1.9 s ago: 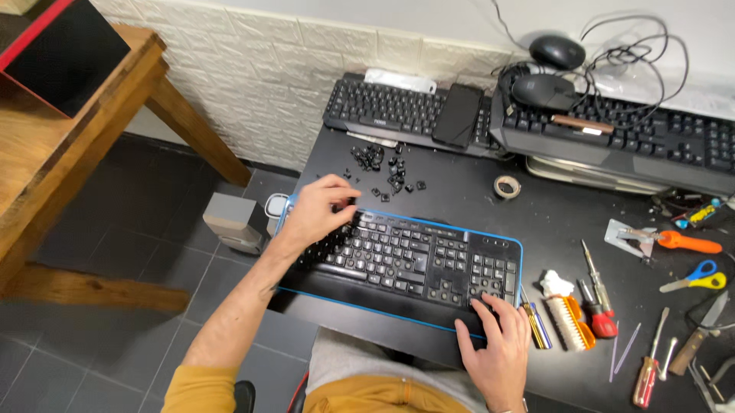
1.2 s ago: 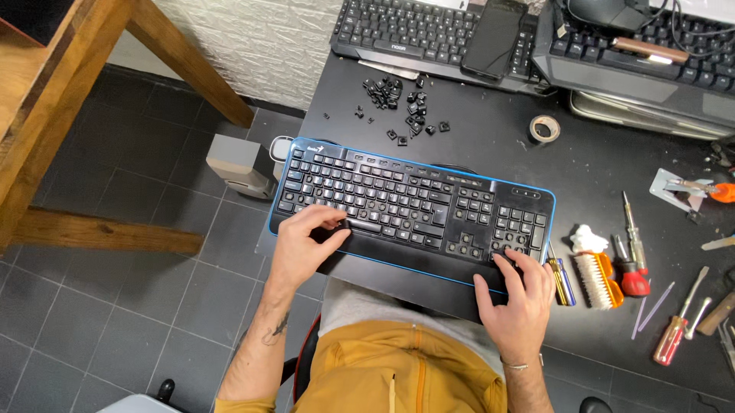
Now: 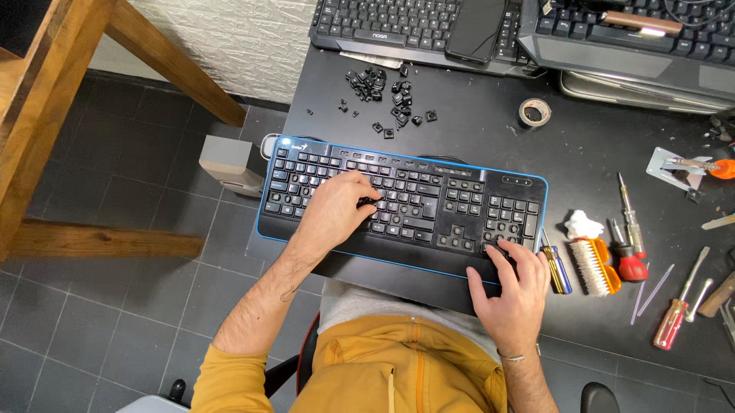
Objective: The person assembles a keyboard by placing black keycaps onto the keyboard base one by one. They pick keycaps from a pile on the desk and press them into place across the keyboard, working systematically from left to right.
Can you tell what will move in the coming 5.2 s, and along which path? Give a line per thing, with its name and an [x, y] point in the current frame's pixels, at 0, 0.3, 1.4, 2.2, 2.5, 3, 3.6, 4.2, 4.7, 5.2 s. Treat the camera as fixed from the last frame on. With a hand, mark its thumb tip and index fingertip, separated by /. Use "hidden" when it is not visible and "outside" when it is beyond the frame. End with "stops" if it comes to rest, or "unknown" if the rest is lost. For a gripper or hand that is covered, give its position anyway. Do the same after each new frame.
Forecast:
left hand: [374, 208]/[378, 197] [375, 209]/[378, 198] [373, 204]/[377, 201] [371, 209]/[373, 200] [374, 207]/[372, 208] [370, 209]/[366, 216] [376, 209]/[367, 213] [359, 202]/[357, 212] [375, 205]/[376, 198] [376, 208]/[376, 200]

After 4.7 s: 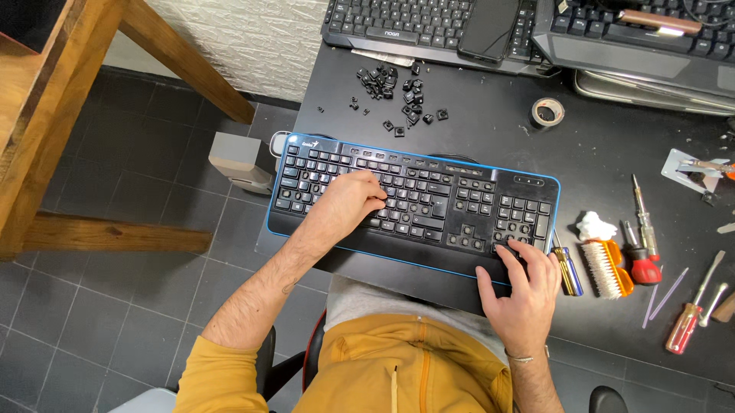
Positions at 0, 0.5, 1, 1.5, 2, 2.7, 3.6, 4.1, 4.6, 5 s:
black keycap: hidden hidden hidden hidden hidden hidden [334, 158] [283, 208] [304, 196] [313, 192]
left hand: [384, 203]/[385, 196] [385, 206]/[385, 198] [383, 202]/[382, 201] [350, 168]/[354, 166] [376, 118]/[385, 112] [423, 97]/[424, 96] [327, 166]/[334, 158] [278, 215]/[279, 204] [307, 202]/[309, 192] [316, 201]/[317, 188]

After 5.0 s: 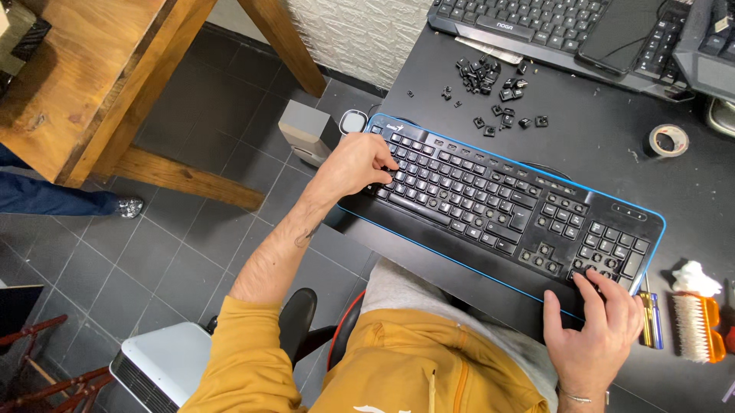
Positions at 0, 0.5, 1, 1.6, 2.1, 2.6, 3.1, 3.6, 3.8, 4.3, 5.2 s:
left hand: [393, 183]/[396, 170] [391, 178]/[394, 170] [392, 178]/[395, 172] [390, 174]/[392, 175] [392, 173]/[393, 174] [384, 160]/[383, 163] [386, 157]/[390, 164] [449, 62]/[472, 53] [444, 66]/[481, 34] [452, 70]/[471, 46] [442, 142]/[453, 131]

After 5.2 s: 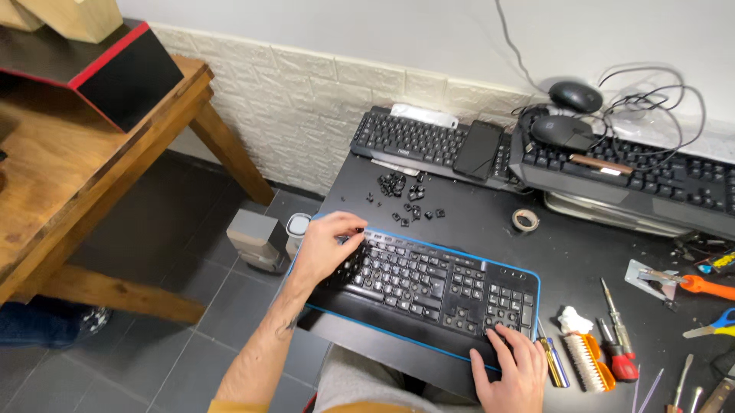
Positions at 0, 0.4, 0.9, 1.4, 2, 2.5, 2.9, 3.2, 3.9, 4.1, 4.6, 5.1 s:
black keycap: [361, 231] [341, 282] [342, 286] [346, 281] [341, 281] [340, 285] [336, 279] [335, 279] [343, 283] [342, 279] [430, 303] [471, 319]
left hand: [361, 234]/[368, 226] [347, 285]/[344, 274] [348, 291]/[342, 281] [346, 286]/[344, 278] [345, 287]/[341, 276] [347, 289]/[340, 275] [338, 285]/[336, 274] [339, 286]/[337, 274] [345, 287]/[342, 278] [341, 284]/[341, 273] [430, 305]/[432, 296] [468, 319]/[475, 310]

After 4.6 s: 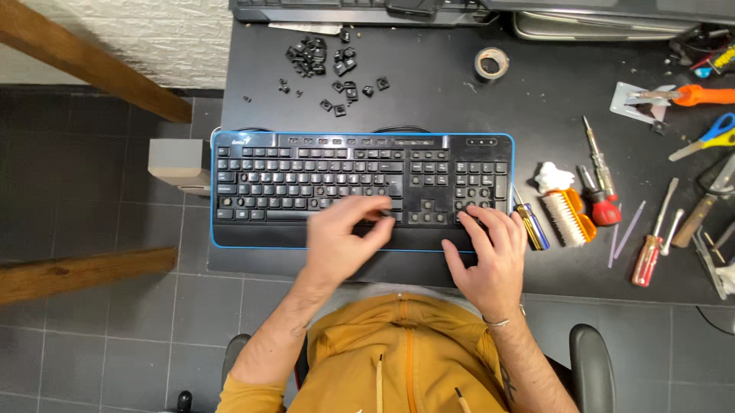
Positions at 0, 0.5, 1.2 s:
black keycap: [387, 212] [440, 212] [440, 216]
left hand: [388, 213]/[388, 204] [436, 212]/[443, 201] [434, 209]/[443, 206]

